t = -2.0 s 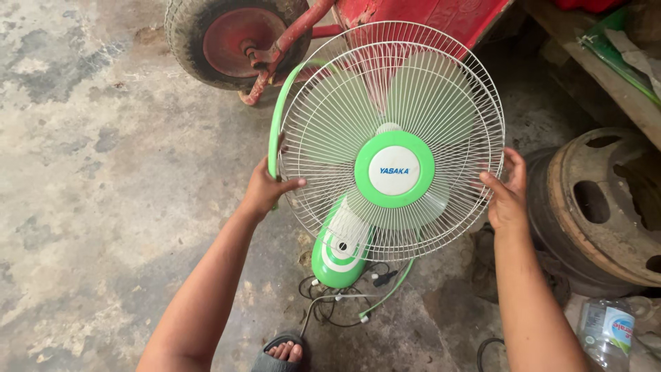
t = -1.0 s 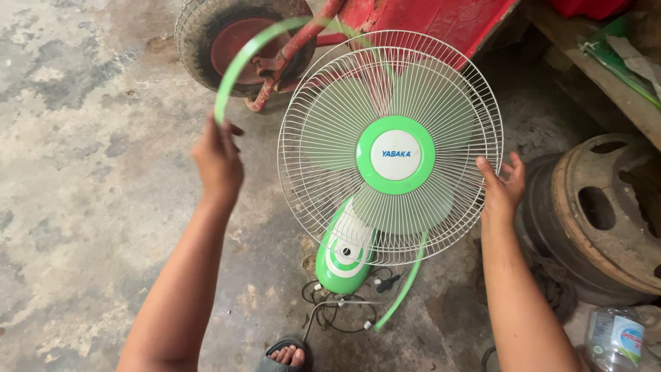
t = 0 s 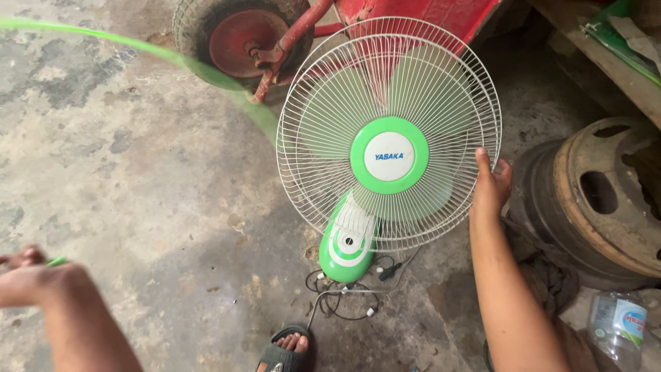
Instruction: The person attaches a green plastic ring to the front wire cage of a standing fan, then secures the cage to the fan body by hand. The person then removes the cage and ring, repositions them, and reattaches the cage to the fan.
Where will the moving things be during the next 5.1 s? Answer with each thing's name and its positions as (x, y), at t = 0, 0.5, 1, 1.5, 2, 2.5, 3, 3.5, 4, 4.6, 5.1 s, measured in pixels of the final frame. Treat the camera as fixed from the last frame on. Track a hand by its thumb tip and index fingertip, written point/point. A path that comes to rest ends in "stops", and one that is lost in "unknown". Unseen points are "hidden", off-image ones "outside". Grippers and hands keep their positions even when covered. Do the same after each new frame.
green plastic ring: (155, 50) (87, 263) (307, 21) (253, 16) (465, 104) outside outside outside (420, 16) (421, 1) (427, 6)
white front wire fan cage with green hub: (389, 156) (371, 228) (388, 244) (395, 248) stops
left hand: outside/(5, 262) outside/(40, 257) outside/(2, 279) outside outside outside (226, 156)/(233, 157) (227, 178)/(237, 178) (245, 201)/(254, 200) (260, 185)/(266, 184) (263, 200)/(270, 202)
right hand: (481, 150)/(498, 155) (508, 197)/(509, 199) (496, 215)/(484, 209) (471, 150)/(481, 138) (399, 217)/(309, 116) (633, 114)/(637, 94) (565, 162)/(565, 153) (551, 174)/(550, 166) (530, 198)/(527, 190) (535, 181)/(539, 171) (525, 197)/(525, 187)

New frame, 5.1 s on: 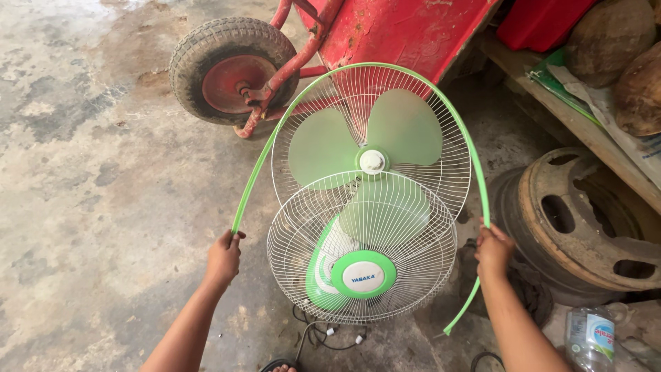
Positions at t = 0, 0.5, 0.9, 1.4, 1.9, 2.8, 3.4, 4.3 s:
green plastic ring: (384, 65) (389, 34) (385, 65) (381, 66) (379, 69) (385, 66) (382, 66) (369, 65)
white front wire fan cage with green hub: (362, 273) (362, 273) (362, 273) (362, 273) (362, 273) (362, 273) (362, 273) (363, 259)
left hand: (237, 237)/(243, 238) (222, 218)/(229, 218) (222, 225)/(227, 227) (215, 220)/(220, 221) (214, 240)/(219, 241) (206, 224)/(212, 224) (247, 249)/(250, 250) (268, 254)/(272, 250)
right hand: (480, 228)/(480, 219) (505, 213)/(505, 203) (489, 220)/(488, 211) (482, 226)/(480, 217) (495, 230)/(491, 220) (475, 224)/(471, 215) (467, 226)/(465, 213) (462, 247)/(454, 246)

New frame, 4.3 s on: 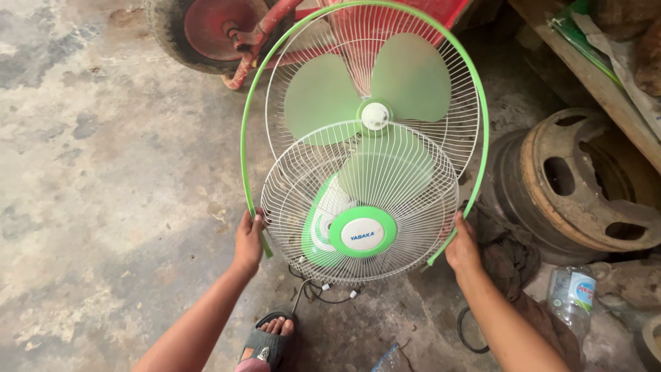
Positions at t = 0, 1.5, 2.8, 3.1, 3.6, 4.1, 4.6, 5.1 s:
green plastic ring: (377, 3) outside outside outside outside outside outside outside
white front wire fan cage with green hub: (362, 229) (379, 115) (379, 114) (382, 115) (378, 115) stops
left hand: (259, 216)/(263, 212) (262, 148)/(259, 131) (262, 166)/(233, 135) (265, 169)/(241, 145) (264, 171)/(232, 140) (269, 174)/(256, 153) (274, 187)/(271, 170) (278, 182)/(272, 162)
right hand: (460, 214)/(452, 213) (466, 176)/(470, 166) (464, 199)/(468, 182) (461, 206)/(456, 194) (451, 212)/(447, 198) (450, 211)/(447, 203) (450, 216)/(448, 208) (444, 214)/(442, 214)

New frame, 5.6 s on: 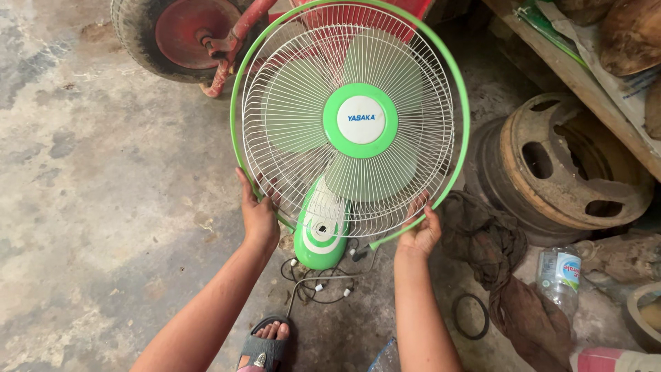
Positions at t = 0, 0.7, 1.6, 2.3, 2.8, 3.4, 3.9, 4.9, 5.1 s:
green plastic ring: (356, 1) (404, 11) (409, 11) (401, 19) (397, 20) (403, 24) (412, 31) stops
white front wire fan cage with green hub: (360, 120) (359, 109) (359, 112) (360, 114) (360, 116) (355, 110) stops
left hand: (271, 195)/(237, 169) (274, 187)/(235, 157) (283, 203)/(253, 174) (287, 206)/(254, 173) (287, 208)/(252, 176) (285, 205)/(252, 178) (284, 197)/(275, 183) (287, 204)/(283, 201) (288, 206)/(282, 204)
right hand: (428, 208)/(430, 201) (419, 195)/(431, 176) (429, 199)/(434, 188) (430, 202)/(431, 196) (431, 204)/(429, 199) (419, 201)/(424, 197) (414, 200)/(417, 191) (406, 202)/(403, 194) (403, 204)/(399, 196)

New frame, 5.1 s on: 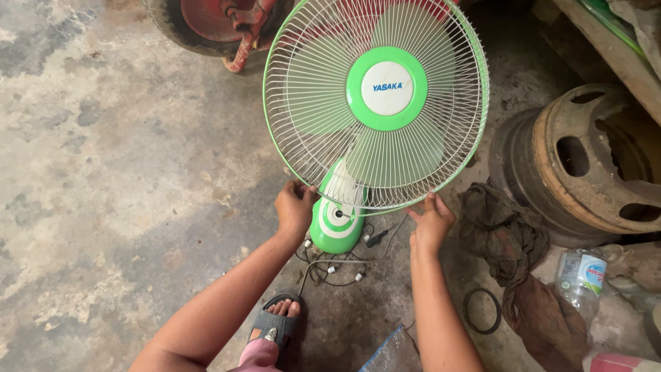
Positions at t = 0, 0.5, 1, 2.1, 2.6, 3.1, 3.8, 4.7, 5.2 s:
green plastic ring: (456, 10) (486, 68) (486, 76) (487, 80) (490, 83) (489, 87) (491, 91) (490, 95) (491, 99)
left hand: (312, 188)/(306, 185) (333, 201)/(324, 202) (338, 208)/(328, 204) (337, 215)/(328, 210) (329, 211)/(321, 203) (328, 214)/(321, 205) (331, 217)/(324, 212) (327, 212)/(327, 206) (328, 212)/(328, 208)
right hand: (430, 194)/(426, 186) (405, 203)/(406, 192) (390, 213)/(387, 212) (352, 225)/(356, 207) (348, 222)/(354, 207) (347, 219)/(354, 208) (346, 220)/(351, 209) (344, 220)/(348, 211) (346, 219)/(353, 209)

